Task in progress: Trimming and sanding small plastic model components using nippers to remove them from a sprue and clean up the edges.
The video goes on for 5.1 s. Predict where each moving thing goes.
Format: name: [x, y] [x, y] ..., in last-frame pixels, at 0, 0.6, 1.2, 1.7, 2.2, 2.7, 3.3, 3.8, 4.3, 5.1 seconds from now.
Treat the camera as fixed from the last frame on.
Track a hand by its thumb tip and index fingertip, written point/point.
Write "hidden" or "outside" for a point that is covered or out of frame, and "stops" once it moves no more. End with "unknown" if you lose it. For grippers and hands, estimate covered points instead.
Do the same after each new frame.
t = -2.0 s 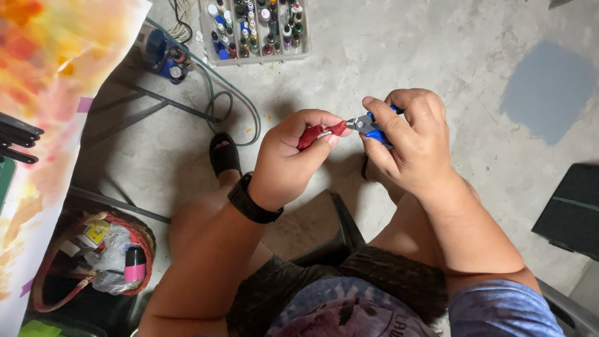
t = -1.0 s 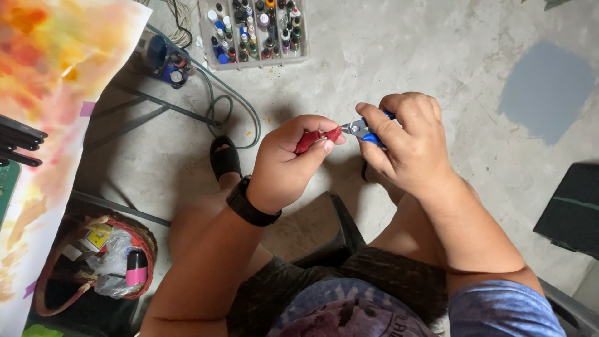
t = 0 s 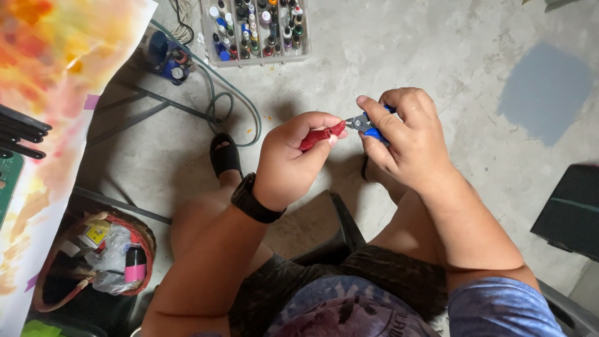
blue-handled nippers: [372, 125] [366, 131] [375, 125] [370, 126] [368, 130] [371, 127] [372, 128] [371, 131] [375, 123] [103, 43]
red plastic figure arm: [314, 139] [312, 143] [313, 137] [318, 142] [322, 148] [317, 142] [323, 146] [324, 153] [326, 142] hidden
left hand: [333, 135]/[341, 120] [329, 140]/[338, 127] [330, 134]/[338, 118] [333, 135]/[340, 119] [329, 140]/[338, 128] [332, 134]/[340, 121] [334, 136]/[341, 125] [332, 139]/[341, 129] [337, 133]/[344, 120] [255, 55]/[251, 48]
right hand: [365, 128]/[362, 100] [363, 132]/[359, 114] [361, 126]/[357, 107] [359, 129]/[361, 101] [365, 130]/[362, 108] [362, 126]/[360, 105] [366, 127]/[365, 100] [370, 130]/[364, 105] [365, 125]/[361, 112] [101, 64]/[118, 50]

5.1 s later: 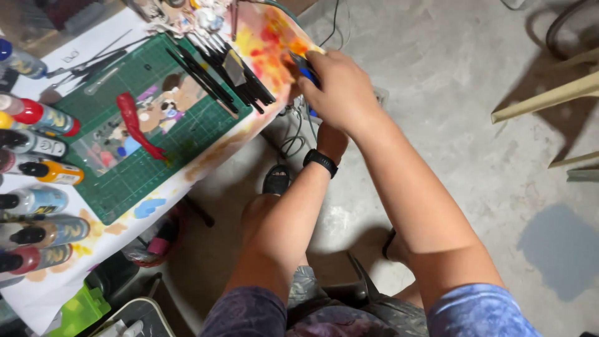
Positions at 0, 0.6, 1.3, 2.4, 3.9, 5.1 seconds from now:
blue-handled nippers: [307, 71] [299, 70] [289, 68] stops
red plastic figure arm: hidden hidden [375, 150] [396, 158] [399, 164] [400, 166]
small red plastic figure hand: hidden hidden [393, 159] hidden [415, 179] [415, 182]
gray sanding sponge: [233, 68] [333, 115] [441, 165] [425, 175] [435, 190] [431, 189]
left hand: [366, 114]/[365, 109] [355, 111]/[347, 113] [388, 155]/[394, 153] [409, 170]/[412, 168] [411, 174]/[414, 173] [411, 178]/[416, 176]
right hand: [305, 80]/[313, 77] [227, 61]/[255, 62] [442, 167]/[451, 173] [424, 181]/[422, 170] [430, 184]/[428, 184] [427, 190]/[424, 184]

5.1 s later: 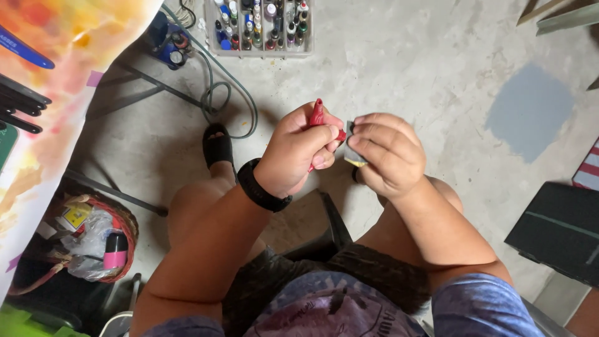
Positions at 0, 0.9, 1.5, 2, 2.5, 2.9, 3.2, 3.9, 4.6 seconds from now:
red plastic figure arm: [316, 119] [324, 130] [326, 130] [323, 132] [323, 128] [309, 113] [310, 113] [319, 116] [325, 121]
small red plastic figure hand: [341, 136] [345, 136] [346, 137] [345, 137] [344, 133] [337, 124] [342, 119] [346, 123] [351, 130]
gray sanding sponge: [355, 150] [370, 140] [367, 139] [363, 139] [364, 139] [385, 123] [383, 114] [366, 125] [373, 124]
left hand: [333, 132]/[340, 126] [333, 131]/[335, 131] [337, 132]/[343, 130] [332, 132]/[339, 129] [331, 128]/[337, 124] [329, 120]/[333, 118] [334, 120]/[345, 111] [342, 125]/[344, 117] [347, 130]/[348, 123]
right hand: [351, 151]/[348, 142] [350, 137]/[355, 134] [349, 139]/[356, 134] [348, 139]/[354, 135] [346, 137]/[352, 133] [386, 115]/[383, 113] [376, 114]/[380, 104] [357, 119]/[371, 103] [357, 120]/[370, 118]

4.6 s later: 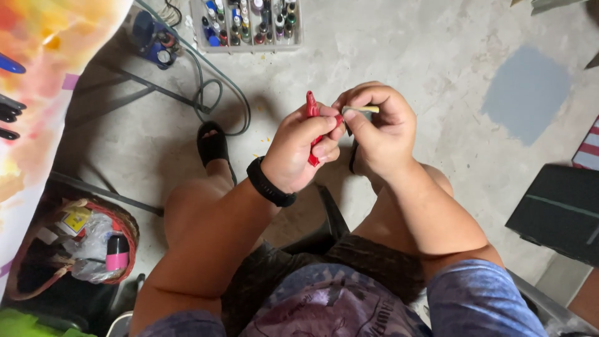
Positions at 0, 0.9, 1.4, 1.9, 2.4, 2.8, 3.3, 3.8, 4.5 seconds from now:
red plastic figure arm: [313, 112] [269, 63] [254, 66] [301, 97] [314, 101] [313, 108] [320, 111] [320, 109] [325, 113]
small red plastic figure hand: [339, 120] [283, 59] [285, 65] [320, 77] [354, 88] [345, 106] [348, 109] stops
gray sanding sponge: [360, 112] [56, 105] outside stops
left hand: [335, 120]/[336, 113] [274, 61]/[265, 47] [286, 67]/[276, 44] [325, 89]/[317, 84] [323, 100]/[320, 101] [316, 106]/[318, 104] [321, 113]/[325, 109] [323, 111]/[322, 107] [323, 117]/[320, 114]
right hand: [344, 110]/[357, 107] [62, 103]/[21, 75] [306, 40]/[301, 36] [320, 98]/[323, 80] [354, 94]/[352, 77] [339, 109]/[345, 97] [341, 115]/[346, 104] [340, 113]/[343, 100] [336, 114]/[337, 106]

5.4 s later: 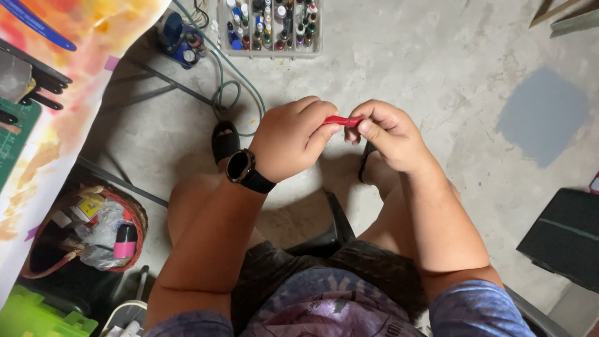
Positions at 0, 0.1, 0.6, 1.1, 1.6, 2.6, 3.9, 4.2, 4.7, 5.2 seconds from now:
red plastic figure arm: [338, 121] [340, 125] [342, 152] [341, 156] [342, 159] [346, 158] [333, 130] [326, 121] [339, 87] [386, 89]
small red plastic figure hand: hidden hidden hidden hidden hidden hidden hidden [336, 83] [314, 53] [350, 97]
left hand: [333, 123]/[334, 119] [332, 129]/[334, 122] [332, 151]/[321, 148] [332, 155]/[323, 153] [333, 156]/[323, 151] [319, 140]/[324, 147] [332, 131]/[332, 126] [331, 105]/[334, 100] [336, 75]/[330, 74] [322, 100]/[320, 85]
right hand: [360, 123]/[350, 123] [360, 128]/[352, 133] [349, 154]/[339, 162] [342, 160]/[336, 170] [346, 163]/[340, 171] [351, 164]/[351, 157] [356, 124]/[347, 127] [362, 92]/[342, 92] [352, 97]/[347, 85] [395, 75]/[395, 77]

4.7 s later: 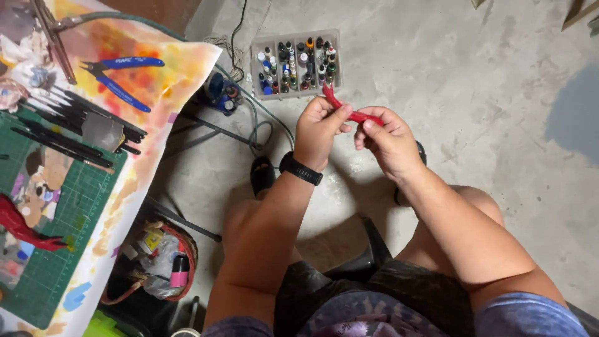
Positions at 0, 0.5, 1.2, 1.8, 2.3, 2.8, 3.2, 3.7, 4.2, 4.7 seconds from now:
red plastic figure arm: [354, 115] [399, 111] [398, 132] [400, 133] [403, 124] [406, 124] [407, 127] [386, 132] [369, 141] [369, 158]
small red plastic figure hand: [328, 90] [365, 122] [380, 161] [379, 163] [370, 154] [368, 147] [361, 146] [350, 135] [354, 134] [344, 126]
left hand: [348, 105]/[344, 105] [339, 128]/[337, 115] [380, 166]/[383, 169] [381, 169]/[382, 170] [370, 150]/[364, 159] [368, 147]/[367, 143] [373, 148]/[367, 136] [355, 133]/[355, 129] [354, 136]/[361, 120] [353, 130]/[354, 115]
right hand: [367, 122]/[361, 113] [405, 98]/[405, 100] [381, 116]/[394, 120] [384, 117]/[394, 120] [380, 134]/[386, 128] [383, 133]/[387, 125] [381, 141]/[388, 128] [404, 154]/[387, 126] [379, 142]/[365, 140] [369, 145]/[356, 145]

